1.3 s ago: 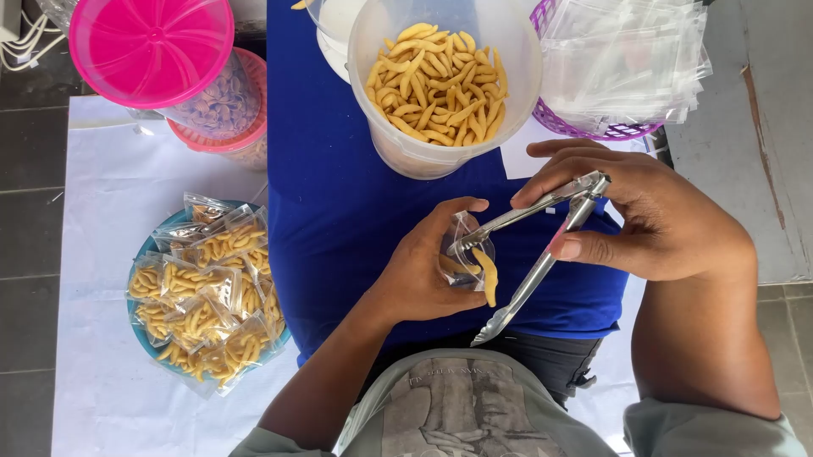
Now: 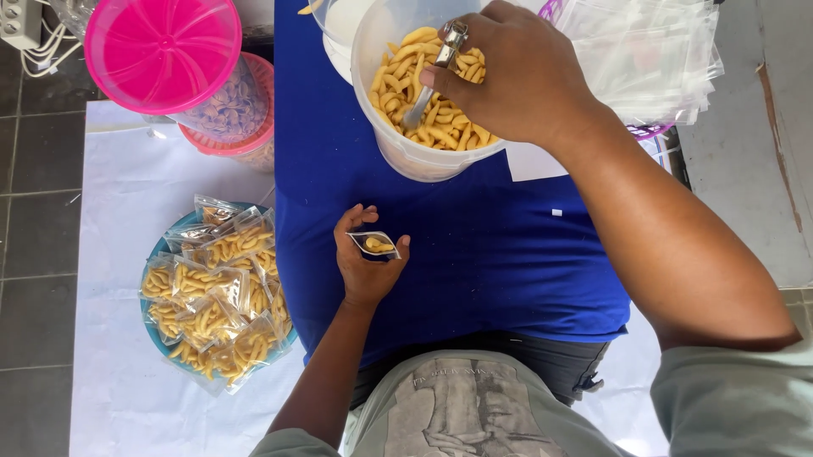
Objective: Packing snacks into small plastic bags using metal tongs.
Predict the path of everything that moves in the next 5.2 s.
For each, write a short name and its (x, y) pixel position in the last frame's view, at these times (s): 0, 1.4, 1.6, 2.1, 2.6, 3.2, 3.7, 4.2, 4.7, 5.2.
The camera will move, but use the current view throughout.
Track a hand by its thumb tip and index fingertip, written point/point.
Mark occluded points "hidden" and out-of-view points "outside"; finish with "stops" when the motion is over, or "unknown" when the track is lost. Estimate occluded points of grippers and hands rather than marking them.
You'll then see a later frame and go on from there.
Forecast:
metal tongs: (434, 74) (547, 32) (553, 28) (555, 39) (564, 107) (507, 188) (501, 205) (487, 198) (512, 223) (647, 191)
small clear plastic snack bag: (375, 245) (385, 213) (394, 203) (402, 191) (406, 189) (408, 194) (419, 208) (430, 219) (446, 232) (434, 229)
bunch of yellow snack sticks: hidden (464, 35) (468, 32) (469, 53) (445, 116) (410, 173) hidden hidden hidden hidden
left hand: (406, 236)/(359, 208) (422, 210)/(368, 177) (434, 202)/(373, 161) (443, 198)/(377, 149) (445, 193)/(382, 148) (444, 200)/(392, 165) (454, 211)/(409, 174) (461, 222)/(419, 185) (481, 239)/(439, 195) (484, 241)/(424, 184)
right hand: (426, 70)/(452, 36) (562, 15)/(550, 24) (569, 10)/(558, 19) (584, 21)/(557, 44) (614, 96)/(606, 152) (515, 192)/(518, 177) (498, 205)/(497, 195) (480, 191)/(493, 200) (506, 221)/(516, 225) (718, 202)/(647, 223)

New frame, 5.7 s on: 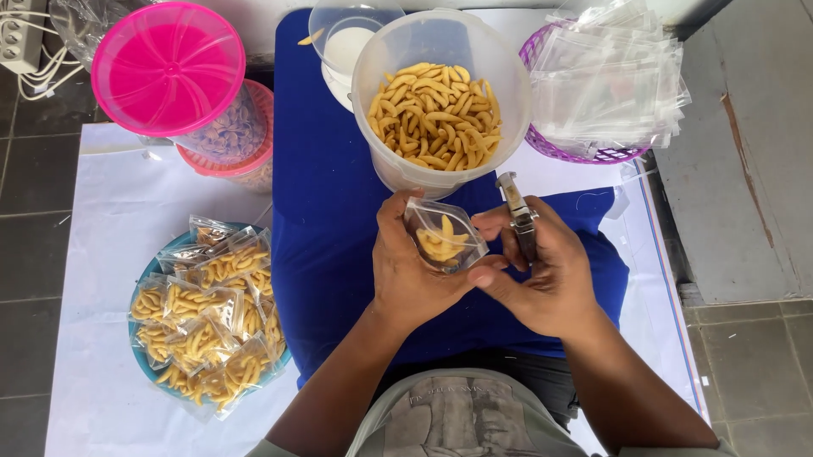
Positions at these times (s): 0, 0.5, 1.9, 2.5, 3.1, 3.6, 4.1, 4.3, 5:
metal tongs: (518, 218) (593, 191) (528, 222) (517, 235) (508, 231) (498, 240) (448, 291) (447, 288) (525, 111)
small clear plastic snack bag: (442, 237) (493, 228) (483, 260) (459, 262) (457, 261) (450, 271) (449, 329) (453, 331) (445, 278)
left hand: (501, 258)/(419, 193) (442, 239)/(451, 213) (473, 253)/(452, 211) (442, 256)/(426, 221) (440, 256)/(422, 231) (413, 263)/(417, 245) (458, 372)/(472, 319) (462, 377)/(463, 337) (440, 306)/(474, 258)
right hand: (467, 270)/(482, 222) (556, 197)/(563, 196) (497, 263)/(503, 244) (482, 259)/(490, 247) (473, 261)/(480, 248) (465, 272)/(470, 258) (457, 323)/(449, 306) (454, 323)/(454, 309) (525, 168)/(496, 134)

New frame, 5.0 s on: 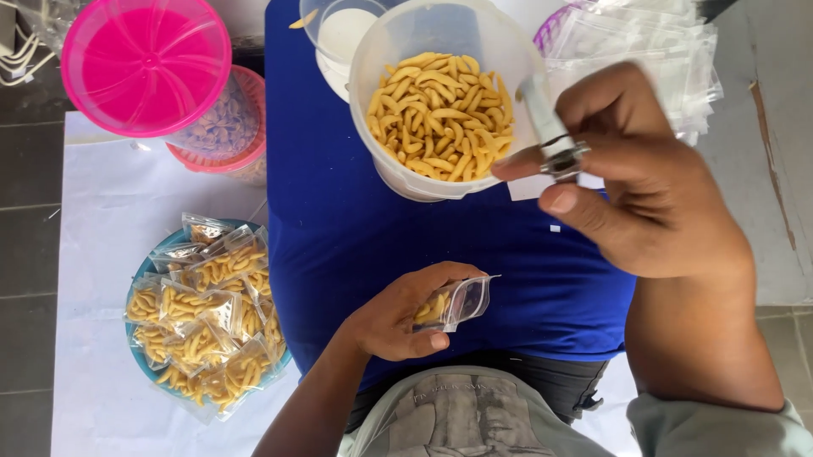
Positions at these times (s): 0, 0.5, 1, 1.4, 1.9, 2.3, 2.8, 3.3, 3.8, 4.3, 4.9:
metal tongs: (549, 133) (479, 83) (482, 100) (496, 99) (530, 73) (608, 13) (621, 23) (642, 37) (620, 50) (632, 72) (541, 56)
small clear plastic snack bag: (452, 303) (403, 282) (407, 279) (401, 279) (396, 268) (403, 189) (469, 69) (467, 70) (477, 82) (469, 83) (474, 100)
bunch of yellow snack sticks: hidden hidden hidden hidden (489, 127) (524, 58) (576, 4) (493, 5) (497, 3) (514, 52) hidden
left hand: (448, 339)/(484, 278) (411, 337)/(421, 244) (425, 332)/(410, 235) (423, 331)/(403, 238) (435, 316)/(378, 225) (464, 225)/(379, 133) (515, 97)/(456, 7) (519, 92)/(452, 21) (532, 111)/(473, 26) (521, 107)/(455, 36) (508, 112)/(473, 45)
right hand: (548, 201)/(513, 156) (466, 71)/(452, 60) (465, 122)/(460, 61) (471, 116)/(501, 89) (515, 65)/(525, 63) outside/(657, 38) outside/(790, 2) (662, 39)/(669, 3) (645, 61)/(653, 23) (649, 75)/(652, 51) (500, 53)/(547, 94)

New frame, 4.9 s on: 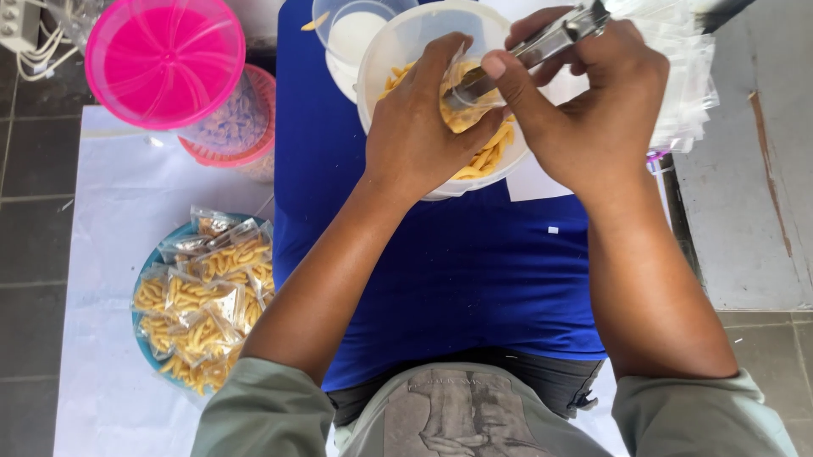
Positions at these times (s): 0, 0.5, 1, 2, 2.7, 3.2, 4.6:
metal tongs: (527, 53) (616, 26) (530, 53) (621, 35) (557, 15) (597, 4) (555, 35)
small clear plastic snack bag: (467, 96) (467, 94) (423, 39) (440, 56) (453, 69) stops
bunch of yellow snack sticks: hidden hidden hidden (516, 49) (479, 32) (482, 24) (463, 62)
left hand: (499, 109)/(466, 45) (497, 112)/(459, 45) (460, 47)/outside (463, 80)/outside (468, 98)/(445, 1) (469, 99)/(447, 6) (470, 93)/outside
right hand: (490, 50)/(533, 89) (616, 3)/outside (510, 40)/(539, 62) (665, 14)/(651, 76) outside outside/(662, 37) (533, 16)/(537, 31)

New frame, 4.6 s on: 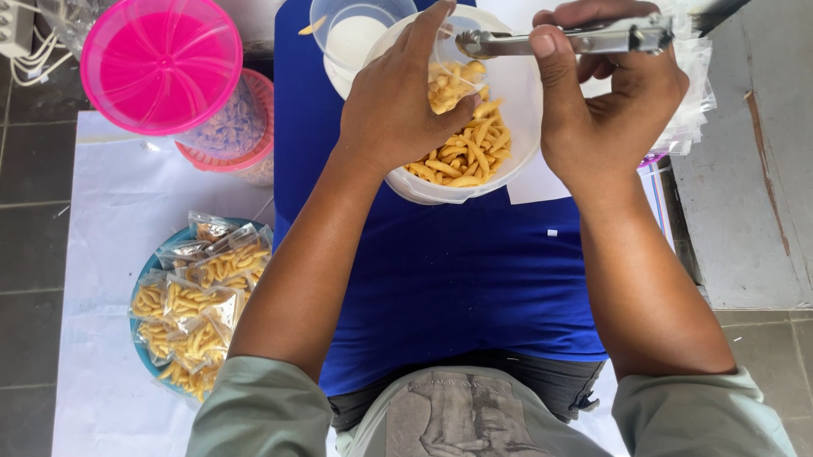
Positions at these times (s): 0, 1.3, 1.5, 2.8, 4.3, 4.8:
metal tongs: (565, 41) (517, 43) (520, 31) hidden (570, 37) (611, 37)
small clear plastic snack bag: (455, 76) (460, 90) (459, 84) (440, 59) (455, 66) (442, 65)
left hand: (476, 96)/outside (469, 116)/(464, 5) (472, 113)/(464, 4) (466, 75)/outside (478, 101)/outside (476, 61)/(434, 26)
right hand: (544, 22)/(547, 36) (522, 1)/(538, 18) outside/(542, 21) unknown

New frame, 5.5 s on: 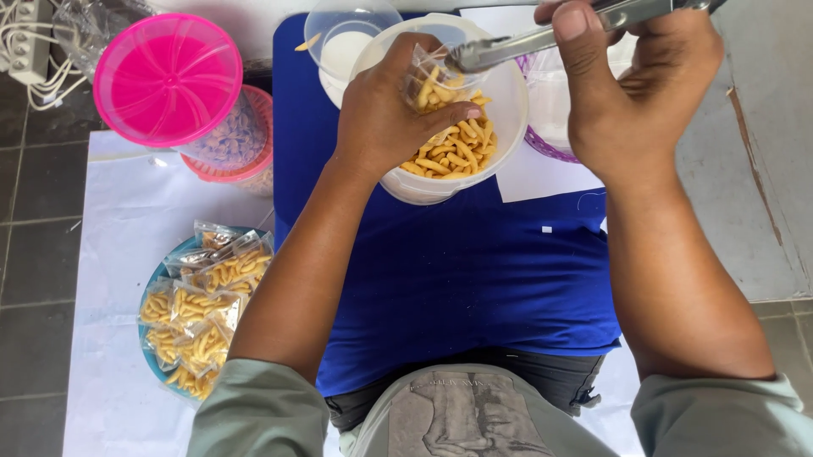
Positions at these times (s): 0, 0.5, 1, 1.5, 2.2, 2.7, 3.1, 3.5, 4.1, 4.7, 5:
metal tongs: (565, 32) (564, 19) (687, 30) (572, 68) (626, 153) (585, 286) (568, 312) (557, 268) (534, 245) (580, 210) (641, 188)
small clear plastic snack bag: (436, 83) (434, 79) (450, 99) (469, 109) (499, 164) (485, 281) (481, 306) (466, 275) (133, 308) (206, 323) (209, 310)
left hand: (481, 110)/(435, 56) (476, 97)/(433, 44) (451, 66)/(435, 31) (474, 81)/(476, 74) (478, 162)/(483, 137) (474, 286)/(477, 273) (481, 311)/(490, 297) (481, 294)/(474, 248) (150, 297)/(127, 299) (227, 323)/(164, 327) (176, 344)/(143, 339)
right hand: outside/(553, 23) outside (643, 10)/(617, 4) (501, 67)/(520, 65) (543, 142)/(569, 148) (508, 272)/(521, 267) (495, 296)/(505, 299) (496, 261)/(501, 266) (491, 236)/(482, 222) (541, 193)/(538, 181) (603, 156)/(602, 149)

